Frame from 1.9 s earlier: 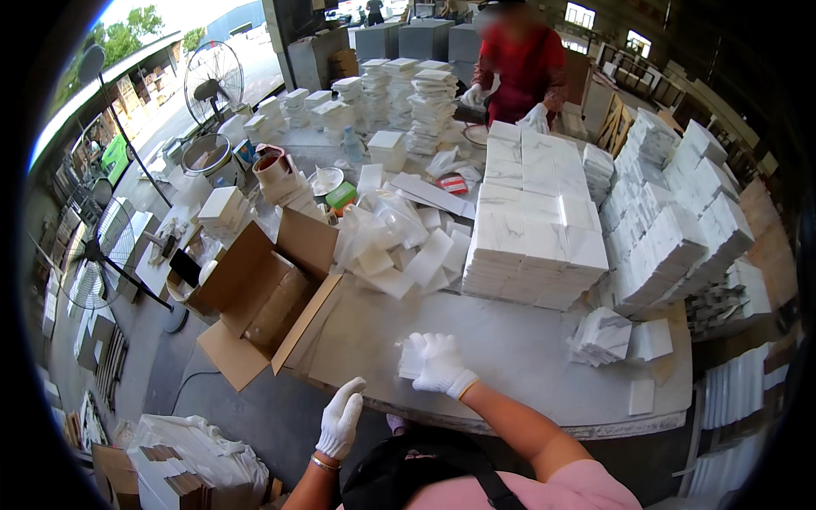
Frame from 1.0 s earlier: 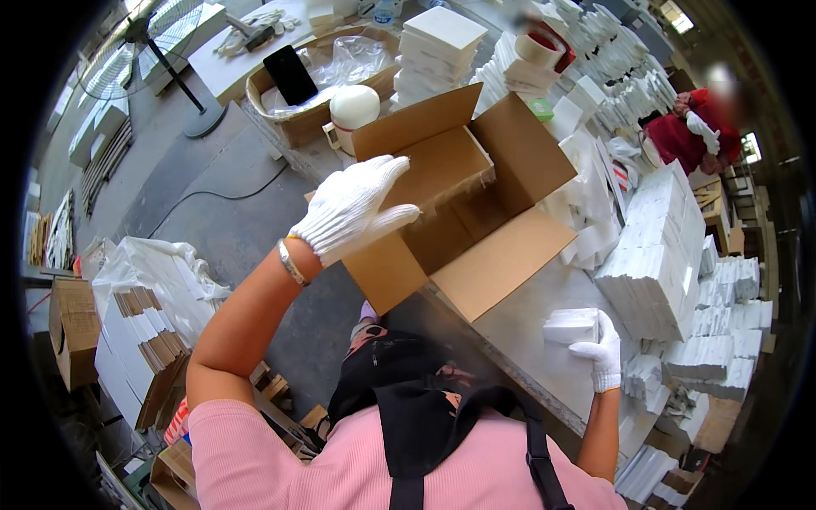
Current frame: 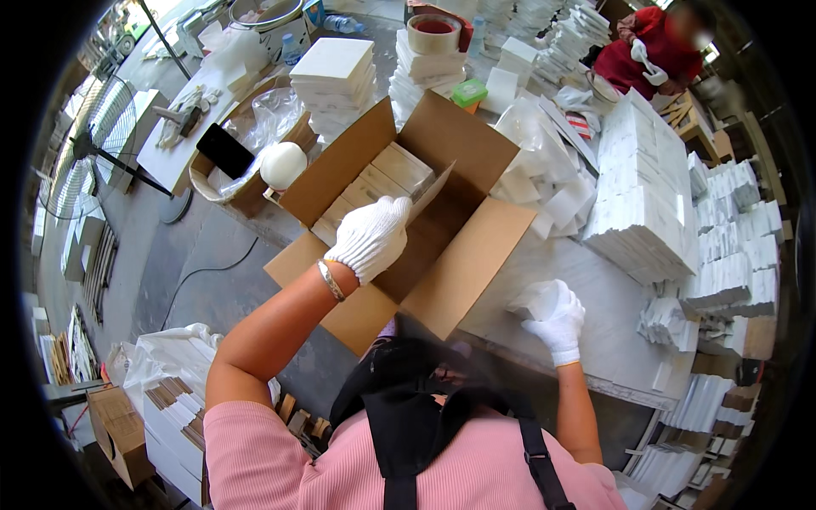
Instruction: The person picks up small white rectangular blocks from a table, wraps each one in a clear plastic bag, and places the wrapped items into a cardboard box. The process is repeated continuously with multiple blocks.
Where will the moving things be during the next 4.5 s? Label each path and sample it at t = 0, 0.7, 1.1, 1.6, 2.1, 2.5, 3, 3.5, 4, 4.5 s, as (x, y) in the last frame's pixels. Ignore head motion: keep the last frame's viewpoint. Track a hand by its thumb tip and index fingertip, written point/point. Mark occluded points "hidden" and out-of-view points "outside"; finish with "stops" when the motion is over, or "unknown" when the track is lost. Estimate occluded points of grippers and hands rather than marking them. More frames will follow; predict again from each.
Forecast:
plastic-wrapped stack of white tiles: (535, 301) (540, 295) (553, 301) (562, 252) (430, 226) (417, 234) (404, 252) (400, 258) (402, 271) (391, 267)
left hand: (395, 224)/(400, 208) (399, 228)/(418, 201) (391, 244)/(405, 223) (409, 234)/(412, 230) (373, 253)/(381, 211) (374, 243)/(376, 210) (368, 244)/(376, 211) (352, 245)/(368, 211) (353, 247)/(362, 211) (349, 247)/(358, 217)
right hand: (528, 322)/(556, 283) (524, 318)/(553, 281) (546, 317)/(566, 286) (561, 299)/(596, 221) (431, 246)/(455, 183) (415, 248)/(431, 185) (396, 260)/(418, 217) (396, 282)/(411, 235) (371, 250)/(408, 248) (383, 264)/(402, 234)

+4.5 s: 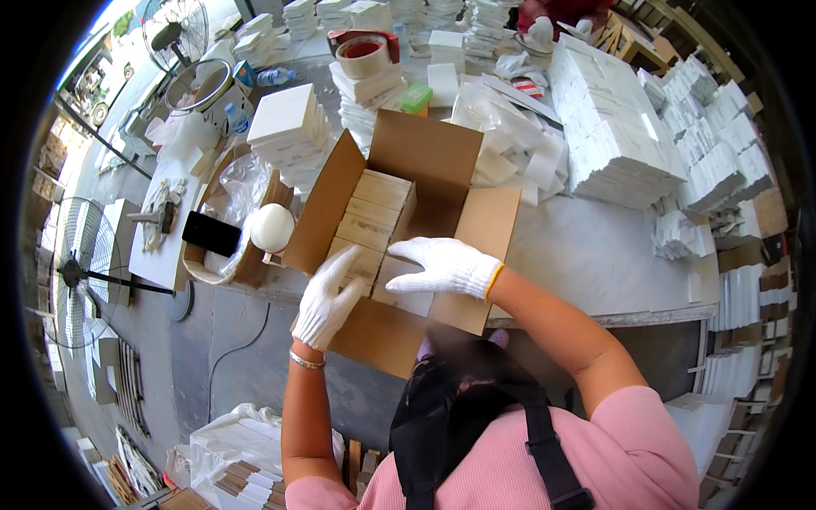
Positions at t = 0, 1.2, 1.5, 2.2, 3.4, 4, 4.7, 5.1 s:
bunch of clear plastic sheets: (500, 127) (500, 127) (479, 138) (537, 150) (561, 129) (581, 168) (591, 175) (586, 167)
left hand: (358, 282)/(355, 251) (516, 141)/(518, 111) (509, 136)/(511, 122) (535, 134)/(534, 112) (562, 115)/(555, 117) (592, 151)/(585, 153) (585, 145)/(576, 130) (598, 180)/(579, 166)
right hand: (395, 285)/(402, 252) (593, 290)/(600, 273) (595, 290)/(602, 276) (597, 295)/(604, 279) (600, 293)/(605, 277) (641, 163)/(632, 161) (622, 159)/(610, 164) (611, 162)/(600, 167)

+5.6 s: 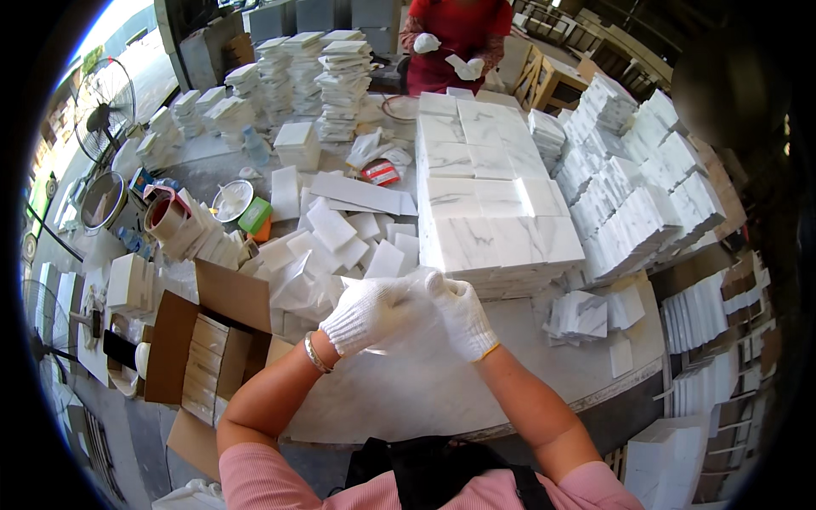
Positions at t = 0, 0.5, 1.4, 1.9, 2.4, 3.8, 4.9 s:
bunch of clear plastic sheets: (402, 312) (382, 291) (405, 315) (404, 325) (300, 203) (332, 295) (332, 295)
clear plastic wrapping strip: hidden hidden hidden hidden (527, 301) (659, 364) (676, 464)
left hand: (417, 311)/(414, 303) (386, 279)/(389, 281) (402, 297)/(403, 277) (411, 310)/(416, 288) (198, 137)/(192, 123) (640, 380)/(698, 306) (637, 428)/(644, 417)
right hand: (427, 276)/(414, 298) (441, 277)/(435, 285) (439, 280)/(434, 297) (434, 285)/(429, 295) (589, 310)/(576, 327) (682, 379)/(679, 372) (716, 479)/(732, 458)

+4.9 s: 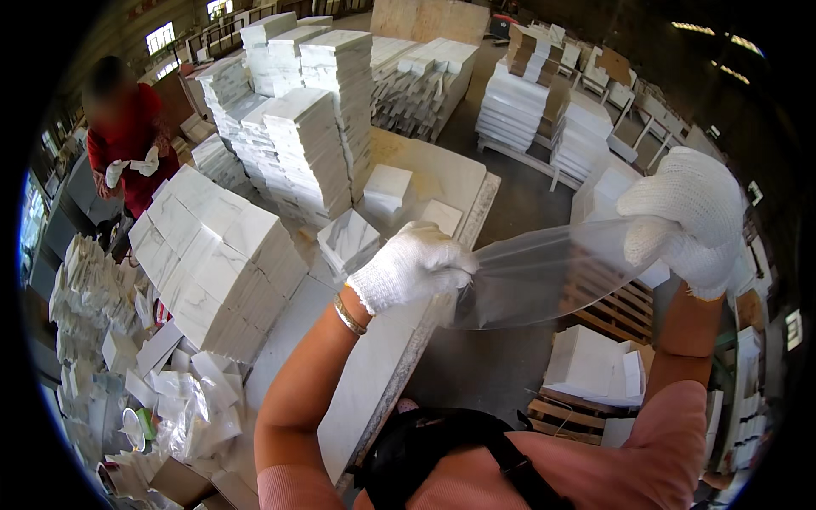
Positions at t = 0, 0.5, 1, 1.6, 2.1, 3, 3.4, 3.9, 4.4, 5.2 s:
clear plastic wrapping strip: (548, 274) (521, 298) (446, 396) (401, 418) (384, 431) (360, 436) (323, 441) (314, 442) (317, 402) (320, 392)
left hand: (468, 282)/(463, 266) (430, 336)/(422, 326) (438, 432)/(429, 428) (414, 435)/(410, 441) (406, 436)/(404, 442) (393, 468)/(393, 470) (366, 438)/(334, 433) (339, 461)/(311, 458) (294, 403)/(299, 395) (284, 395)/(284, 398)
right hand: (633, 239)/(627, 196) (628, 286)/(628, 235) (453, 393)/(461, 355) (382, 425)/(381, 395) (354, 430)/(345, 415) (320, 430)/(305, 423) (323, 431)/(305, 427) (306, 429)/(299, 421) (322, 392)/(309, 384) (301, 360)/(310, 353)

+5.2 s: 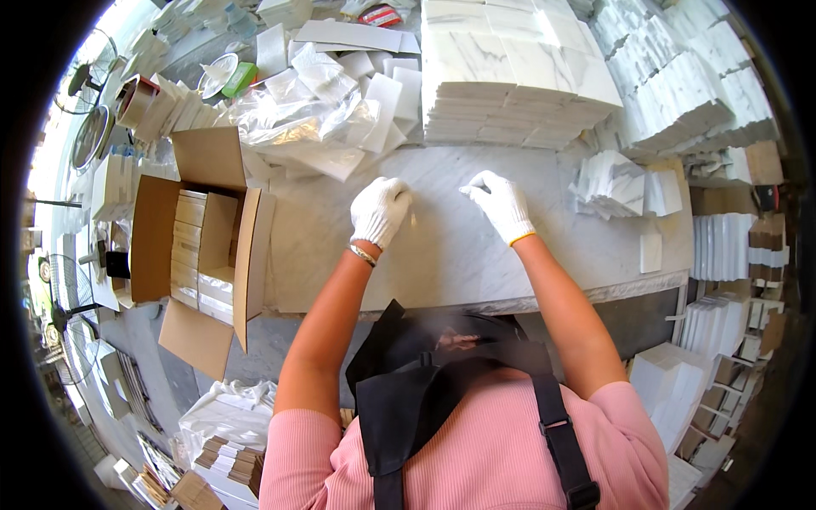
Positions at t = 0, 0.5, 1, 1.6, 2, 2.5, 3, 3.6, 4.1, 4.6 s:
clear plastic wrapping strip: (440, 229) (438, 221) (443, 220) (451, 219) hidden hidden hidden (448, 213) (441, 211) (434, 208)
white marble tile: hidden hidden hidden (566, 40) (562, 39) (570, 31) (552, 17) (561, 1) (443, 259) (437, 249)
left hand: (409, 196)/(403, 196) (411, 184)/(397, 184) (414, 192)/(400, 192) (418, 195)/(403, 195) (415, 196)/(401, 196) (417, 194)/(402, 195) (417, 196)/(402, 195) (420, 191)/(405, 192) (422, 183)/(407, 182) (419, 180)/(404, 180)
right hand: (463, 191)/(473, 194) (462, 175)/(477, 176) (480, 189)/(486, 181) (547, 9)/(549, 6) (546, 23)/(551, 25) outside/(577, 12) (538, 15)/(557, 4) (573, 35)/outside (444, 264)/(429, 236) (450, 279)/(433, 221)

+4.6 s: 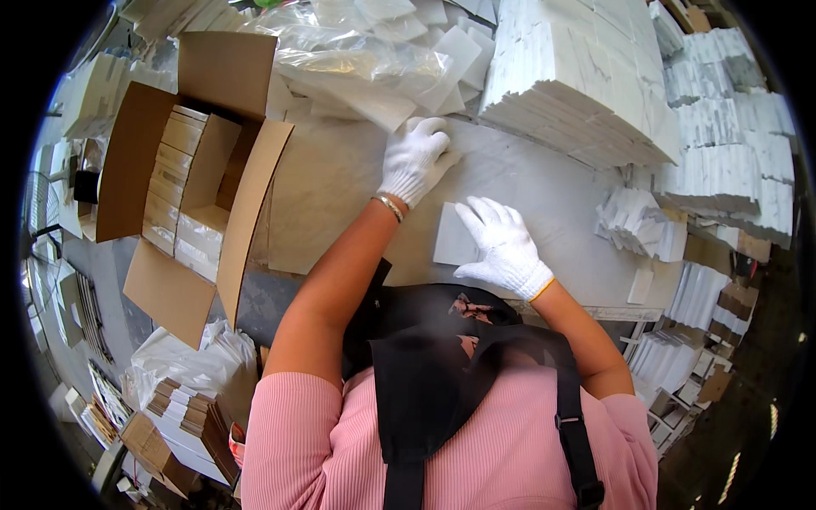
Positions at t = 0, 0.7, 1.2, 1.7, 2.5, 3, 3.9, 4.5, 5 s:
clear plastic wrapping strip: (465, 191) (470, 186) (469, 190) (470, 189) (462, 237) (456, 247) (458, 241) (449, 242) (449, 252)
white marble tile: (462, 236) (460, 241) (457, 248) (458, 251) (461, 253) (461, 253) (459, 249) (454, 248) (453, 255)
left hand: (457, 157)/(442, 152) (454, 157)/(441, 152) (454, 156)/(439, 152) (452, 157)/(437, 153) (432, 250)/(426, 240) (418, 264)/(415, 260) (447, 258)/(457, 238) (427, 273)/(439, 248) (424, 285)/(434, 260)
right hand: (463, 267)/(463, 205) (458, 268)/(453, 207) (454, 275)/(448, 215) (452, 275)/(448, 216) (490, 253)/(493, 250) (492, 274)/(492, 265) (441, 297)/(430, 285) (639, 159)/(641, 130) (641, 166)/(640, 89)

